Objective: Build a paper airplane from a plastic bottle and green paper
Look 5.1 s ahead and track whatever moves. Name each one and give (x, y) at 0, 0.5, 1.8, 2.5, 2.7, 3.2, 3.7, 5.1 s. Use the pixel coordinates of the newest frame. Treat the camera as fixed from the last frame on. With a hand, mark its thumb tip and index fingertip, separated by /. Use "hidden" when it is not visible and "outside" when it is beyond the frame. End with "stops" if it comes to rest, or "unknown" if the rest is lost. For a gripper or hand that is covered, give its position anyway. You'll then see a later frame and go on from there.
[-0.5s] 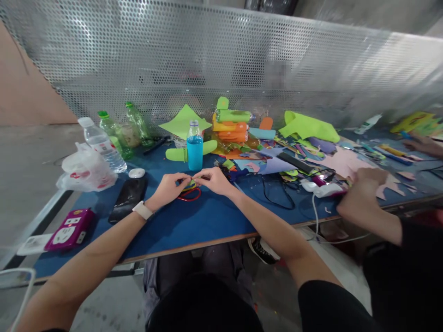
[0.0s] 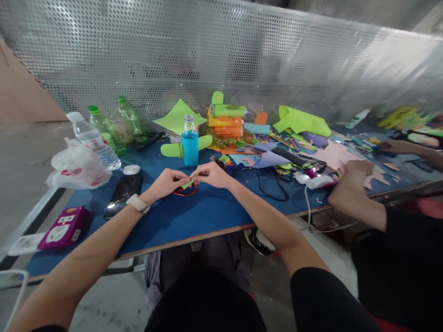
folded green paper strip: (188, 183) (189, 183) (194, 188) (185, 169) stops
blue hot glue gun: (229, 167) (229, 167) (229, 167) (225, 168) (226, 167) (225, 160) (213, 164) (207, 172)
left hand: (195, 182)/(192, 186) (196, 185)/(193, 187) (200, 191)/(197, 187) (187, 172)/(183, 170) (186, 171)/(182, 170) (187, 170)/(180, 170) (186, 168)/(179, 168) (191, 172)/(182, 171)
right hand: (189, 183)/(189, 181) (190, 183)/(189, 182) (193, 185)/(194, 184) (235, 171)/(226, 165) (234, 173)/(227, 167) (223, 167)/(225, 157) (213, 164)/(217, 171) (204, 176)/(218, 175)

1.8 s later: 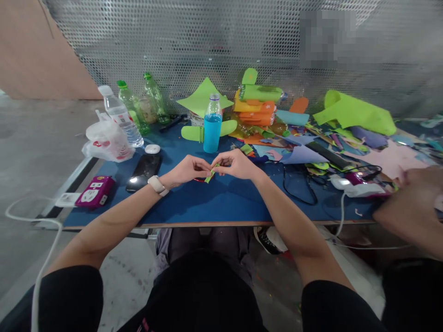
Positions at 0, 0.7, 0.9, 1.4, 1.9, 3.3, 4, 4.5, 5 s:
folded green paper strip: (210, 174) (203, 153) (202, 154) (201, 152) (200, 153) (202, 154) (204, 157) stops
blue hot glue gun: (255, 158) (246, 158) (247, 157) (247, 149) (233, 151) (224, 159) (225, 156) (228, 153) (227, 151)
left hand: (216, 178)/(213, 174) (205, 156)/(201, 155) (204, 156)/(200, 155) (205, 154)/(198, 155) (205, 153)/(198, 152) (209, 158)/(200, 156) (210, 161)/(203, 159) stops
right hand: (210, 171)/(211, 171) (257, 163)/(247, 155) (255, 165)/(249, 157) (245, 157)/(248, 146) (234, 151)/(237, 160) (223, 163)/(238, 164) (224, 161)/(237, 163) (225, 158)/(234, 163) (226, 155)/(239, 162)

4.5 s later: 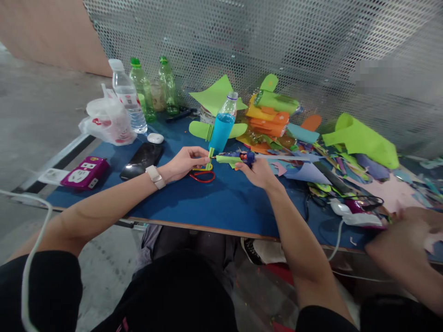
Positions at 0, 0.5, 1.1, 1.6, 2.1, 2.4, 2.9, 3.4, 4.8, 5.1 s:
folded green paper strip: (210, 158) (210, 159) (211, 161) (211, 158) (210, 158) (212, 162) (216, 173) (213, 166) (215, 159) (215, 159)
blue hot glue gun: (239, 159) (240, 156) (243, 153) (248, 160) (250, 165) (259, 171) stops
left hand: (216, 164)/(208, 159) (216, 165)/(209, 160) (215, 165)/(209, 162) (217, 165)/(207, 161) (216, 164)/(207, 160) (219, 169)/(210, 165) (221, 179)/(213, 176) (220, 174)/(212, 169) (217, 161)/(211, 162) (217, 163)/(212, 161)
right hand: (231, 161)/(238, 168) (233, 159)/(244, 168) (233, 156)/(247, 167) (253, 169)/(249, 159) (260, 175)/(253, 166) (239, 160)/(238, 148) (236, 144)/(238, 158) (260, 148)/(257, 136) (212, 162)/(216, 160) (213, 161)/(218, 159)

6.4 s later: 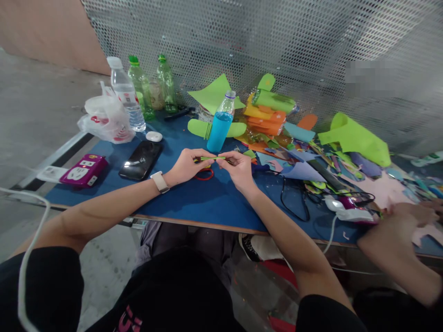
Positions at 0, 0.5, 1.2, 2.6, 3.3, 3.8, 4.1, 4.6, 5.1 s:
right hand: (212, 160)/(217, 158) (212, 161)/(220, 148) (213, 161)/(226, 143) (218, 161)/(223, 146) (270, 135)/(274, 132) (258, 139)/(264, 131) (256, 140)/(265, 133) (251, 144)/(259, 134) (245, 148)/(250, 137)

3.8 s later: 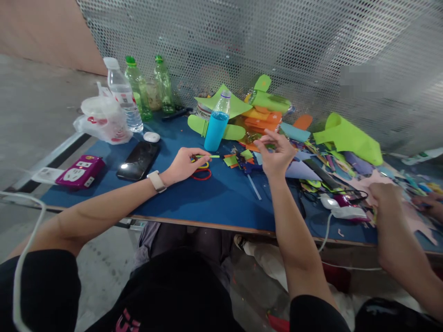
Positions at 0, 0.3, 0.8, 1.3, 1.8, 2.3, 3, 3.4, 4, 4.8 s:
right hand: (255, 139)/(261, 131) (252, 140)/(261, 133) (248, 144)/(256, 134) (242, 148)/(247, 137) (243, 147)/(248, 138) (244, 147)/(248, 136) (248, 146)/(251, 130) (249, 147)/(253, 132) (252, 145)/(258, 135) (250, 143)/(260, 135)

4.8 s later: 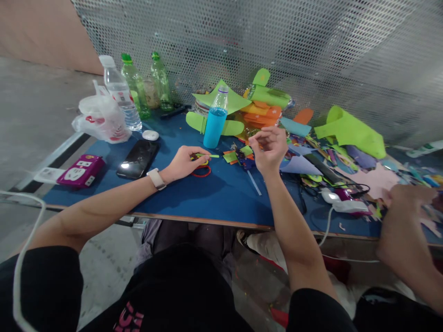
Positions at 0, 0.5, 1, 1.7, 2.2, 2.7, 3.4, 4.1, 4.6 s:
left hand: (210, 156)/(210, 160) (209, 157)/(210, 159) (209, 157)/(210, 159) (210, 158)/(212, 161) (210, 159)/(212, 160) (211, 159)/(212, 159) (205, 153)/(209, 152) (207, 152)/(208, 152) (208, 149)/(205, 149)
right hand: (249, 138)/(259, 131) (245, 138)/(253, 131) (242, 138)/(261, 134) (285, 251)/(277, 243) (256, 260)/(249, 251) (211, 218)/(208, 212) (204, 152)/(204, 147) (205, 149)/(208, 152) (208, 148)/(210, 149)

